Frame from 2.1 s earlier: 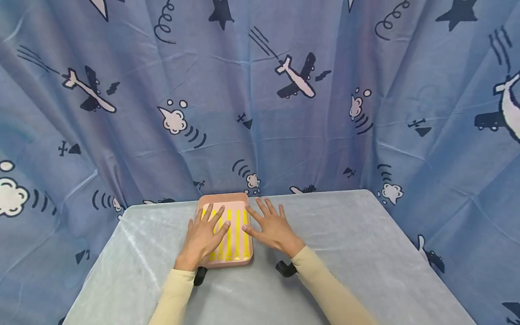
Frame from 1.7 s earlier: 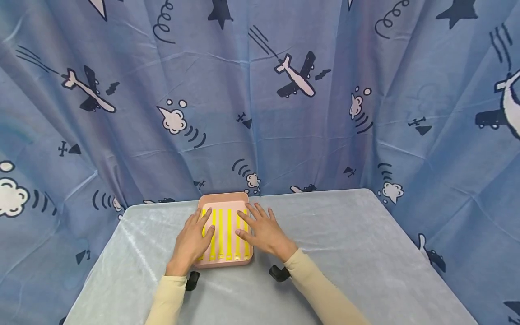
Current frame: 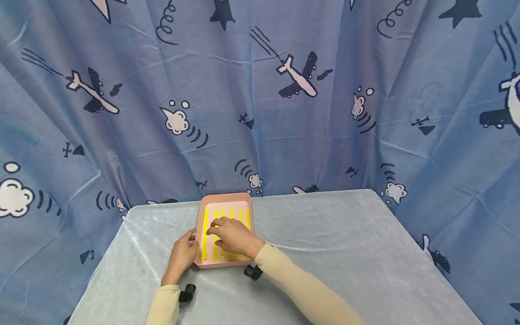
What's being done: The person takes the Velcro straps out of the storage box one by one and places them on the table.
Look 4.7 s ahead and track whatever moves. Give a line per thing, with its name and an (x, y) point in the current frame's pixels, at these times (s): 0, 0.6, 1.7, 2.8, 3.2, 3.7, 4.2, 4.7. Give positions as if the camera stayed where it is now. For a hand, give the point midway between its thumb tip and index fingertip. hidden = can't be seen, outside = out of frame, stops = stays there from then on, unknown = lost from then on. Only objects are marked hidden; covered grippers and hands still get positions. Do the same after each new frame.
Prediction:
right hand: (222, 238) (216, 234) (215, 237) (216, 240) (216, 240) (214, 239) (217, 230) (220, 225)

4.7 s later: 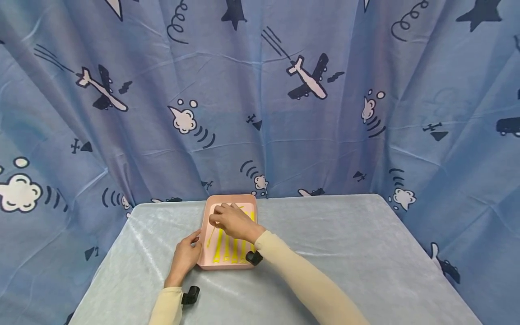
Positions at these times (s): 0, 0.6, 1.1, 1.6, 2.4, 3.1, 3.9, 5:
yellow Velcro strap: (215, 227) (231, 214) (242, 221) (249, 220) (267, 227) (269, 232) stops
right hand: (226, 227) (236, 211) (246, 207) (258, 207) (277, 213) (279, 220) stops

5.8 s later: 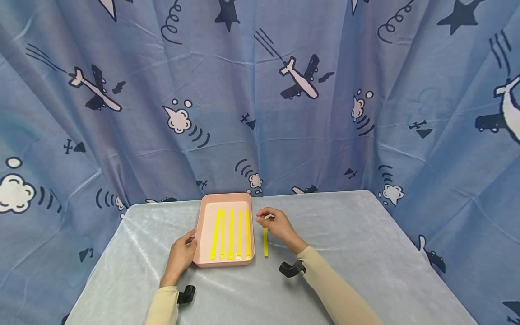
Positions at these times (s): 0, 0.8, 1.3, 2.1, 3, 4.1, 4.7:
right hand: (265, 217) (243, 221) (230, 222) (221, 229) (223, 237) stops

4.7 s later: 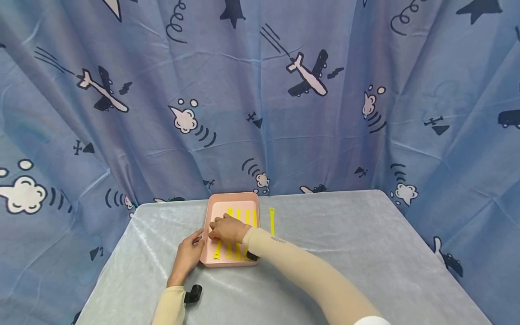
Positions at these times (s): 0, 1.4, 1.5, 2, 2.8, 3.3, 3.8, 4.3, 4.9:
yellow Velcro strap: (221, 235) (227, 220) (229, 218) (236, 221) (241, 230) (251, 226) (263, 226) (273, 227) (282, 232)
right hand: (227, 239) (235, 222) (236, 221) (240, 218) (251, 217) (260, 211) (272, 210) (281, 212) (291, 217)

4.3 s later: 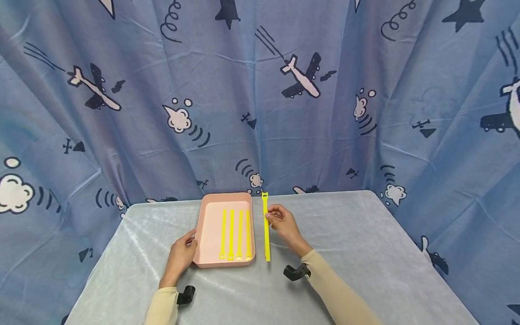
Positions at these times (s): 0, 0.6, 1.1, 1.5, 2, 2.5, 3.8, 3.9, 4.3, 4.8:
yellow Velcro strap: (266, 227) (276, 231) stops
right hand: (275, 212) (284, 216) (286, 217) (286, 219) (285, 220) (286, 219) (272, 214) (270, 213) (260, 213) (249, 216)

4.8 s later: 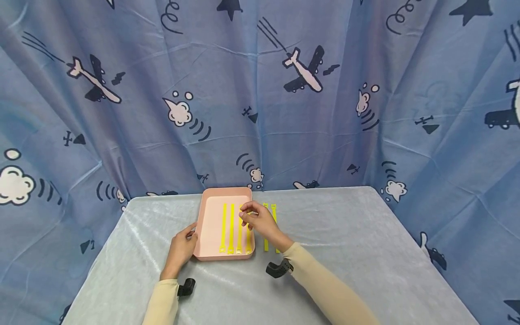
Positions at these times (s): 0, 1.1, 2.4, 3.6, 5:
yellow Velcro strap: (224, 228) (224, 228) (224, 229) (223, 229) (228, 212)
right hand: (249, 211) (228, 220) (231, 229) (231, 230) (234, 214)

